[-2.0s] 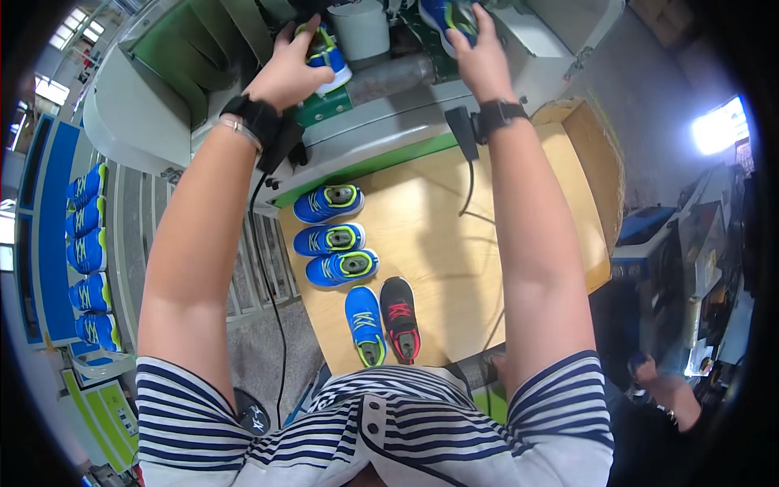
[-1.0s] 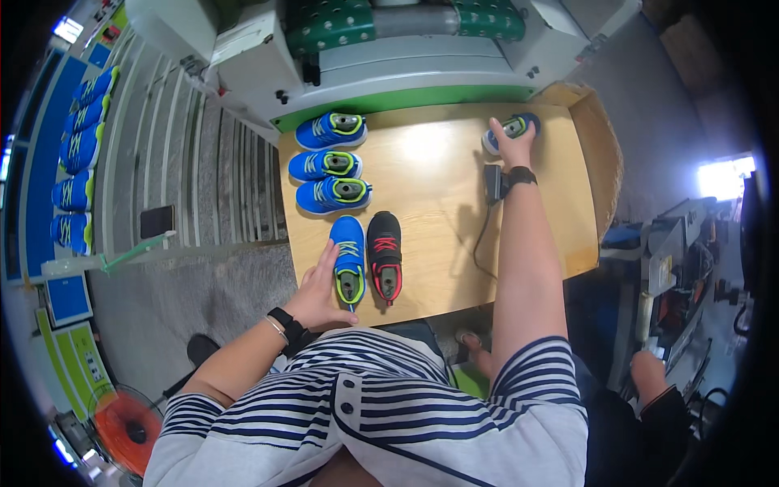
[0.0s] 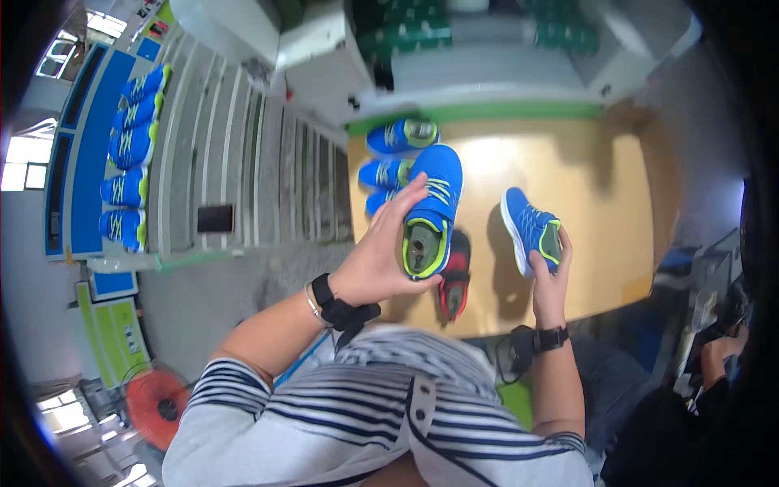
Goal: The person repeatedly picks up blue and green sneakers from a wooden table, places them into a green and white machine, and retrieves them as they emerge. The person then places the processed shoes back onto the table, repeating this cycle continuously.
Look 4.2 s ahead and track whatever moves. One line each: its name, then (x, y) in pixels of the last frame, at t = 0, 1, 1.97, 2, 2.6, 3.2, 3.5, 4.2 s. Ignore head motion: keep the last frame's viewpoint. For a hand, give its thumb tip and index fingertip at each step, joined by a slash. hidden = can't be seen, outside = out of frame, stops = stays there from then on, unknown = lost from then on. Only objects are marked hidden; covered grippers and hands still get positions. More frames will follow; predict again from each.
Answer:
blue and green sneaker: (431, 209) outside outside outside hidden hidden hidden hidden
blue and green sneaker: (532, 231) outside outside outside outside hidden hidden hidden
black and red sneaker: hidden hidden (580, 130) (577, 125) (558, 210) (525, 279) (527, 279) (491, 262)
left hand: (434, 276)/(428, 189) (407, 285)/(401, 244) (411, 290)/(403, 245) (410, 290)/(403, 245) unknown
right hand: (533, 253)/(557, 228) (495, 313)/(513, 274) (569, 148)/(600, 125) (567, 139)/(598, 117) (546, 235)/(590, 208) (503, 318)/(547, 290) (505, 317)/(547, 289) (474, 305)/(512, 265)

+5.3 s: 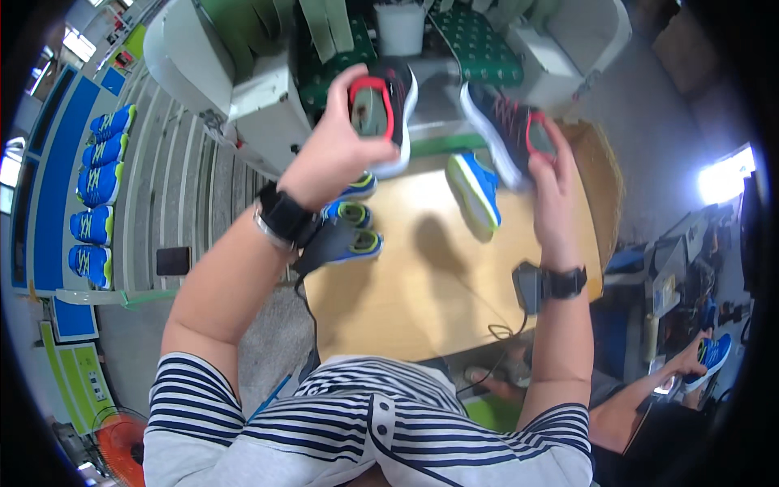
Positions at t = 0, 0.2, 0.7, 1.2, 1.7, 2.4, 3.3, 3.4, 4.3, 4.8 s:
black and red sneaker: (381, 116) (352, 33) (350, 32) hidden hidden hidden hidden hidden hidden hidden
black and red sneaker: (509, 131) (483, 31) (455, 27) hidden hidden hidden hidden hidden hidden hidden
blue and green sneaker: (475, 192) (475, 192) (474, 195) (461, 281) (457, 282) (432, 315) stops
blue and green sneaker: hidden hidden hidden hidden hidden (517, 172) (458, 219) (456, 218) (476, 255) (461, 254)
left hand: (397, 151)/(365, 73) (370, 53)/(331, 9) (380, 251)/(376, 222) (372, 263)/(378, 235) (370, 288)/(379, 254) (370, 256)/(372, 207) (367, 313)/(372, 289) (366, 312)/(371, 287) (359, 253)/(352, 222) (362, 256)/(347, 190)
right hand: (534, 158)/(542, 122) (495, 51)/(505, 22) (475, 225)/(497, 187) (486, 306)/(493, 279) (441, 305)/(473, 271) (481, 274)/(492, 251) (442, 234)/(475, 205) (441, 235)/(473, 205) (474, 278)/(496, 250) (456, 277)/(482, 248)

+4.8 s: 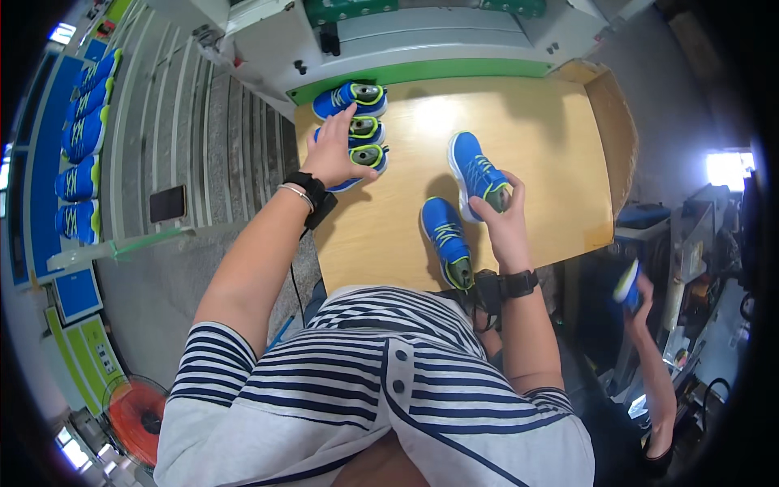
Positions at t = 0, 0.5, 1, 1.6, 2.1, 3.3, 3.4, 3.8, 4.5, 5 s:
blue and green sneaker: (349, 101) (349, 101) (356, 101) (362, 130) (358, 128) (374, 119) (375, 119) outside outside outside
blue and green sneaker: (352, 131) (350, 153) (349, 171) (349, 171) (349, 164) (341, 156) (341, 156) (341, 156) (341, 156) (372, 155)
blue and green sneaker: (353, 164) (345, 181) (340, 198) (340, 198) (325, 188) (320, 179) (320, 179) (320, 179) (320, 179) (334, 172)
blue and green sneaker: (480, 175) (474, 178) (476, 176) (388, 105) (383, 102) (411, 120) (413, 119) outside outside outside
left hand: (371, 179)/(355, 109) (359, 189)/(362, 139) (358, 111)/(356, 82) (327, 157)/(315, 132) (370, 181)/(339, 157) (391, 144)/(367, 113) (384, 138)/(365, 111) outside (307, 148)/(291, 124) (362, 190)/(335, 159)
right hand: (474, 200)/(500, 173) (472, 202)/(497, 177) (470, 202)/(497, 179) (396, 123)/(401, 93) (370, 154)/(380, 123) (406, 151)/(427, 112) (410, 145)/(432, 111) outside (425, 135)/(417, 106) (384, 175)/(386, 131)

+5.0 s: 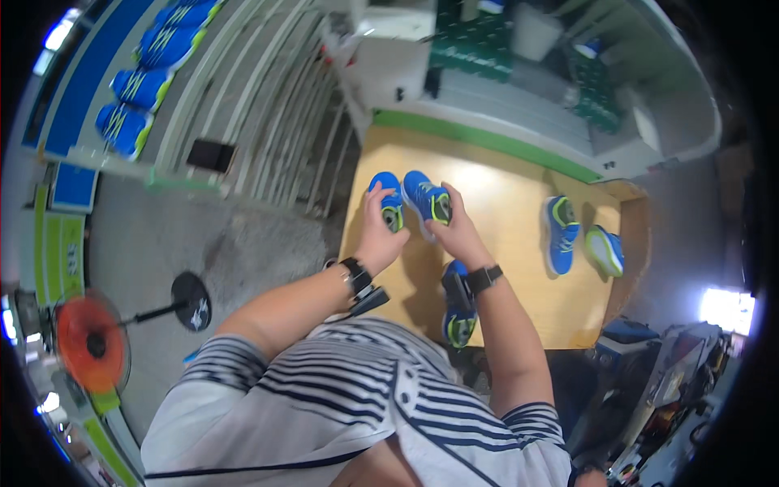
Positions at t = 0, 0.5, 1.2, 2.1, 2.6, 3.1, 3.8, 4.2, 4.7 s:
blue and green sneaker: (427, 202) (595, 57) hidden hidden hidden hidden hidden hidden hidden
blue and green sneaker: (387, 202) outside hidden hidden hidden hidden hidden hidden hidden
blue and green sneaker: (458, 304) (458, 304) (458, 304) (449, 261) (437, 225) (425, 228) (514, 15) (508, 32) (508, 32)
blue and green sneaker: (560, 234) (560, 234) (560, 234) (526, 224) (442, 265) (452, 258) (613, 78) (598, 81) hidden
blue and green sneaker: hidden hidden (574, 208) (574, 208) (574, 208) (574, 208) (574, 208) (574, 208) (561, 229)
blue and green sneaker: hidden hidden hidden hidden hidden hidden (564, 187) (564, 187) (488, 213)
left hand: (403, 228)/(392, 190) (503, 22)/outside (408, 259)/(407, 222) (426, 279)/(430, 237) (418, 266)/(423, 216) (413, 260)/(420, 218) (508, 41)/outside (494, 159)/(506, 124) (424, 204)/(458, 192)
right hand: (429, 222)/(444, 183) (590, 75)/(615, 57) (466, 360)/(492, 331) (539, 239)/(545, 233) (457, 259)/(482, 248) (421, 294)/(474, 248) (607, 95)/(626, 87) (587, 184)/(601, 180) (559, 257)/(575, 249)

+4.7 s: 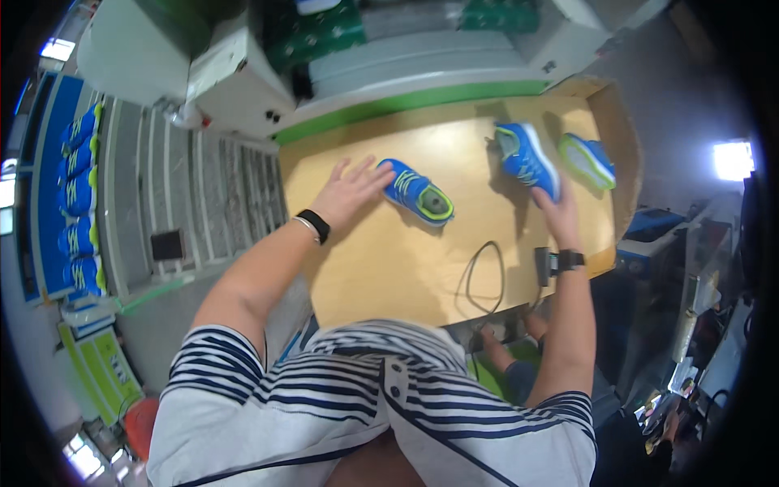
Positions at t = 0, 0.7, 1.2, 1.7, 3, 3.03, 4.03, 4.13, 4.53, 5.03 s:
blue and green sneaker: (588, 161) (588, 161) (592, 165) (519, 181) (409, 225) stops
blue and green sneaker: (527, 159) (501, 192) (367, 226) stops
blue and green sneaker: (415, 192) (411, 184) (331, 185) (329, 193) (319, 193) (319, 194) (322, 203) stops
blue and green sneaker: hidden hidden hidden hidden (484, 192) (485, 193) (457, 228) (455, 229) (454, 227) (455, 237)
blue and green sneaker: hidden hidden hidden hidden hidden hidden hidden hidden (532, 116) (509, 186)
left hand: (365, 199)/(392, 173) (438, 205)/(402, 168) (345, 212)/(324, 177) (343, 207)/(321, 174) (345, 209)/(323, 176) (344, 209)/(322, 176) (353, 214)/(322, 176) (354, 215)/(319, 178) (352, 219)/(319, 182) (349, 224)/(318, 186)
right hand: (537, 190)/(553, 174) (482, 198)/(509, 174) (605, 166)/(616, 182) (502, 209)/(531, 191) (497, 198)/(514, 185) (483, 207)/(507, 192) (442, 267)/(477, 225) (440, 268)/(476, 225) (439, 268)/(474, 226) (513, 214)/(546, 211)

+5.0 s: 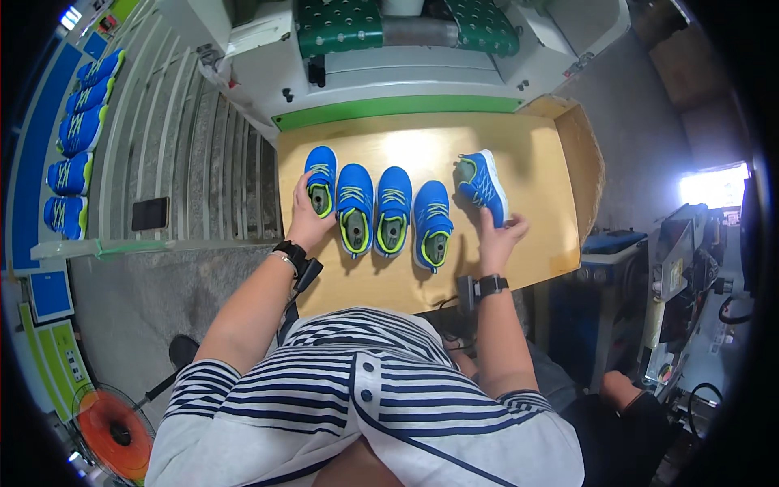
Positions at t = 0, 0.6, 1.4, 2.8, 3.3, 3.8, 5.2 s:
blue and green sneaker: (320, 181) (325, 181) (154, 156) (166, 157) stops
blue and green sneaker: (432, 224) (432, 224) (432, 224) (432, 224) (435, 207) (367, 10) hidden
blue and green sneaker: (482, 186) (495, 213) (473, 220) (465, 231) (471, 221) (490, 12) hidden
blue and green sneaker: hidden hidden hidden (533, 139) (533, 139) (533, 139) (442, 177)
left hand: (333, 212)/(310, 172) (337, 215)/(315, 175) (181, 146)/(144, 163) (389, 243)/(379, 201) (441, 237)/(452, 205) (374, 1)/outside (449, 213)/(434, 167)
right hand: (485, 212)/(515, 211) (539, 193)/(541, 193) (465, 240)/(482, 216) (449, 253)/(483, 235) (461, 244)/(494, 226) (485, 24)/(514, 14) (432, 278)/(432, 270)

